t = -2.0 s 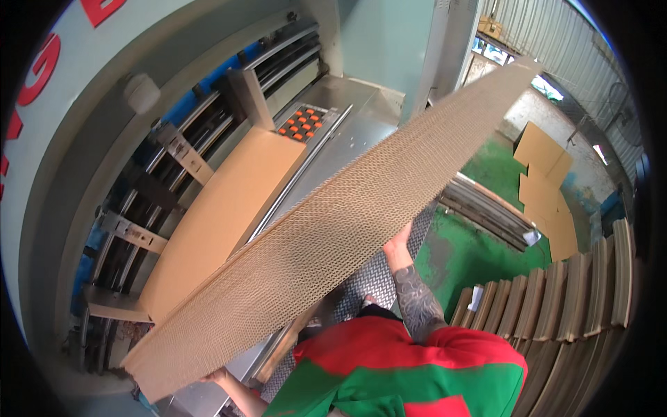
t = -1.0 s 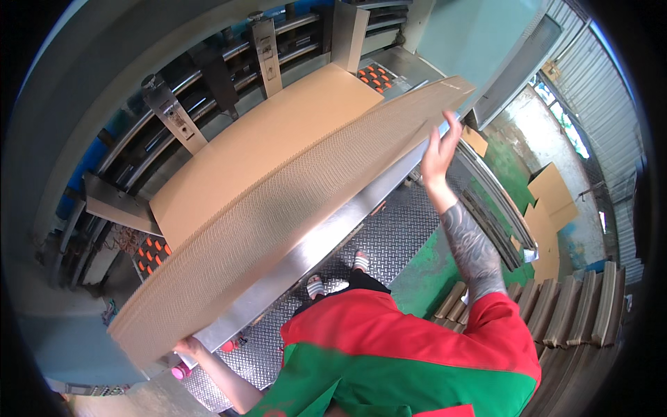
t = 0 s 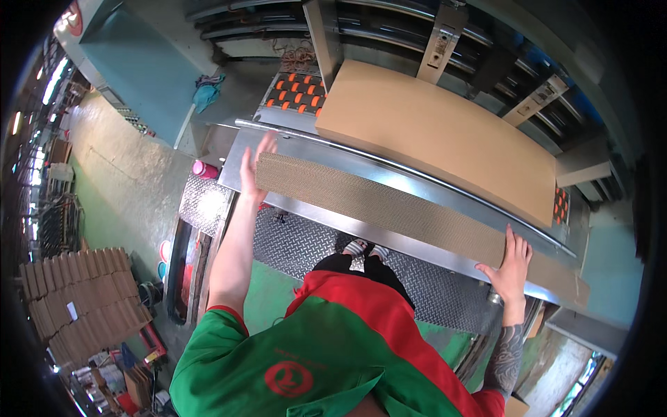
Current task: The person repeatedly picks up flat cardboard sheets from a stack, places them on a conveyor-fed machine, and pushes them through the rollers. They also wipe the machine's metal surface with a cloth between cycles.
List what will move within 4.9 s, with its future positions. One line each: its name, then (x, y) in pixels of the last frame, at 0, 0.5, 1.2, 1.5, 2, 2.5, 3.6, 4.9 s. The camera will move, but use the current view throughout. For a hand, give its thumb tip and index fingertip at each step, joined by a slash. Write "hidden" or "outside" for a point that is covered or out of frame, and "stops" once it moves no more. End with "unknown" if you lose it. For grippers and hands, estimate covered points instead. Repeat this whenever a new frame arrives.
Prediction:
bundle of corrugated cardboard sheets: (412, 216) (409, 199) (384, 169) (391, 174) (417, 190) (420, 193) (442, 188) (409, 162)
left hand: (252, 149)/(273, 142) (252, 135)/(267, 138) (253, 119)/(279, 111) (263, 122)/(287, 113) unknown
right hand: (479, 266)/(510, 223) (480, 256)/(508, 216) (479, 238)/(513, 192) (484, 238)/(519, 195) (492, 242)/(522, 199) (496, 242)/(523, 204) (491, 196)/(495, 192) (502, 190)/(500, 191)

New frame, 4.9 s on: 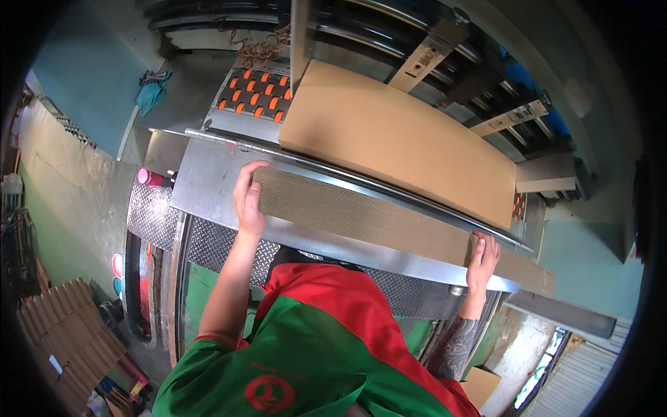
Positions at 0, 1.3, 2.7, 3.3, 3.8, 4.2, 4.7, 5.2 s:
bundle of corrugated cardboard sheets: (396, 223) (381, 214) (400, 229) (416, 234) (436, 240) stops
left hand: (256, 185)/(265, 166) (285, 196)/(280, 170) (264, 184)/(270, 164) (253, 171)/(261, 152) (248, 160)/(259, 141) stops
right hand: (481, 239)/(477, 236) (496, 226)/(489, 239) (481, 225)/(480, 232) (472, 212)/(475, 205) (468, 209)/(470, 206) (468, 207)/(469, 206) (469, 207)/(467, 208) (470, 208)/(464, 210)

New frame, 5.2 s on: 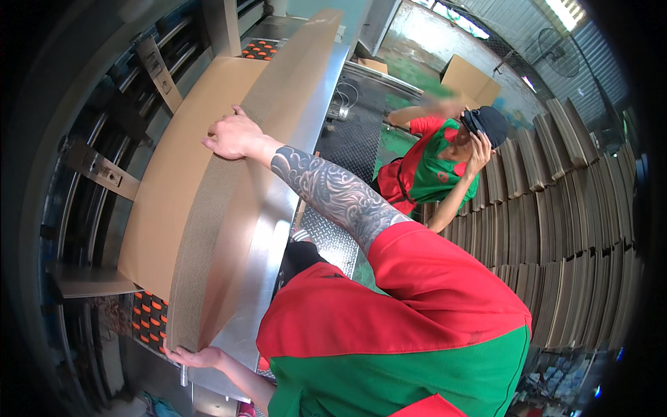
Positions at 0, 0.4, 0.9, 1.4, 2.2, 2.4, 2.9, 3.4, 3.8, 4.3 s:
bundle of corrugated cardboard sheets: (231, 177) (234, 177) (231, 180) (231, 178) (232, 178) (232, 177) (234, 191) (198, 256) (198, 265) (227, 237)
left hand: (176, 351)/(163, 338) (176, 350)/(163, 339) (175, 350)/(162, 338) (177, 351)/(163, 338) (176, 351)/(164, 338) (175, 350)/(162, 338) (180, 350)/(167, 340) (186, 340)/(174, 331) (213, 343)/(183, 332) (223, 304)/(212, 304)
right hand: (206, 141)/(215, 141) (206, 141)/(215, 142) (207, 140)/(216, 142) (207, 141)/(216, 142) (206, 139)/(216, 143) (206, 140)/(216, 142) (211, 141)/(218, 140) (227, 214)/(191, 182) (235, 244)/(193, 206) (237, 247)/(198, 211)

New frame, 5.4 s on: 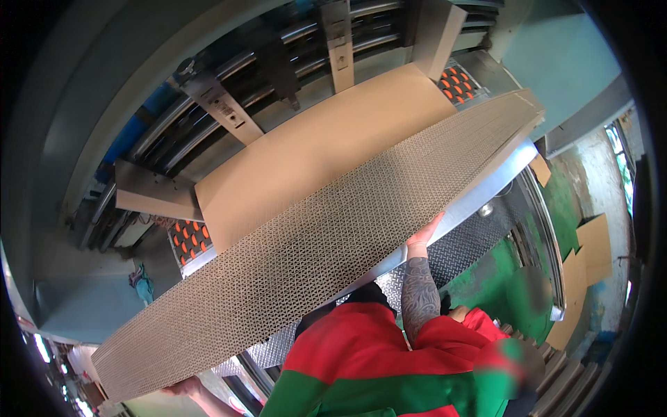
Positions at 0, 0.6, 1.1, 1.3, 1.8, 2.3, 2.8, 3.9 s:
bundle of corrugated cardboard sheets: (328, 235) (344, 212) (338, 205) (334, 187) (328, 170) (325, 172) (314, 163) (337, 156)
left hand: (155, 387)/(145, 362) (210, 291)/(220, 294) (251, 336)/(263, 328) (239, 310)/(250, 305) (219, 281)/(231, 276) (217, 281)/(227, 276) (206, 257)/(213, 251) (201, 260)/(212, 250)
right hand: (445, 214)/(431, 201) (436, 199)/(427, 204) (434, 173)/(425, 184) (426, 162)/(417, 176) (410, 151)/(396, 167) (410, 151)/(397, 166) (398, 142)/(390, 154) (428, 142)/(418, 141)

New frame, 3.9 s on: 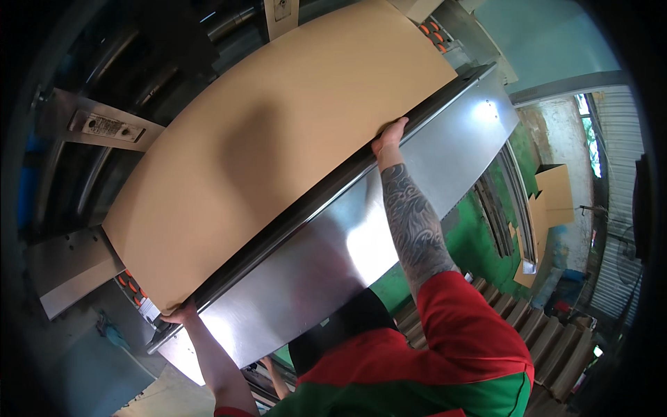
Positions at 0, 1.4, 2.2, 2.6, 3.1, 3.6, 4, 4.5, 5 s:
bundle of corrugated cardboard sheets: (281, 141) (246, 158) (278, 144) (275, 147) (256, 158) (239, 140) stops
left hand: (156, 312)/(161, 291) (174, 302)/(172, 272) (172, 301)/(174, 284) (171, 299)/(173, 281) (171, 304)/(182, 283) (209, 312)/(219, 296) (271, 352)/(267, 342) (246, 354)/(228, 341) unknown
right hand: (407, 115)/(388, 109) (406, 86)/(397, 89) (407, 108)/(388, 99) (408, 105)/(388, 98) (391, 104)/(381, 107) (359, 163)/(359, 149) (342, 310)/(341, 298) (336, 341)/(341, 329) (359, 346)/(363, 333)

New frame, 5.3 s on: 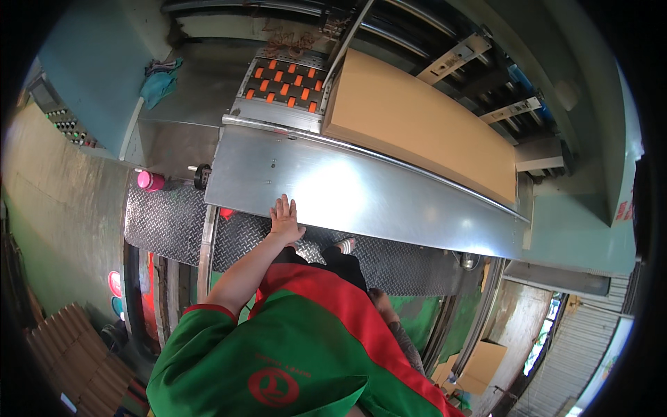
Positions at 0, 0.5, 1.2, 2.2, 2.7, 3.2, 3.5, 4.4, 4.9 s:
left hand: (305, 230)/(291, 200) (303, 226)/(294, 200) (298, 226)/(292, 199) (295, 222)/(279, 195) (271, 219)/(251, 210) (391, 222)/(386, 203) (406, 246)/(405, 227) (330, 239)/(322, 227) (247, 214)/(239, 211)
right hand: (367, 292)/(369, 290) (367, 271)/(369, 268) (363, 275)/(364, 272) (357, 307)/(360, 306) (380, 311)/(381, 307) (332, 351)/(326, 342) (315, 333)/(310, 333) (339, 352)/(323, 347) (330, 311)/(318, 301)

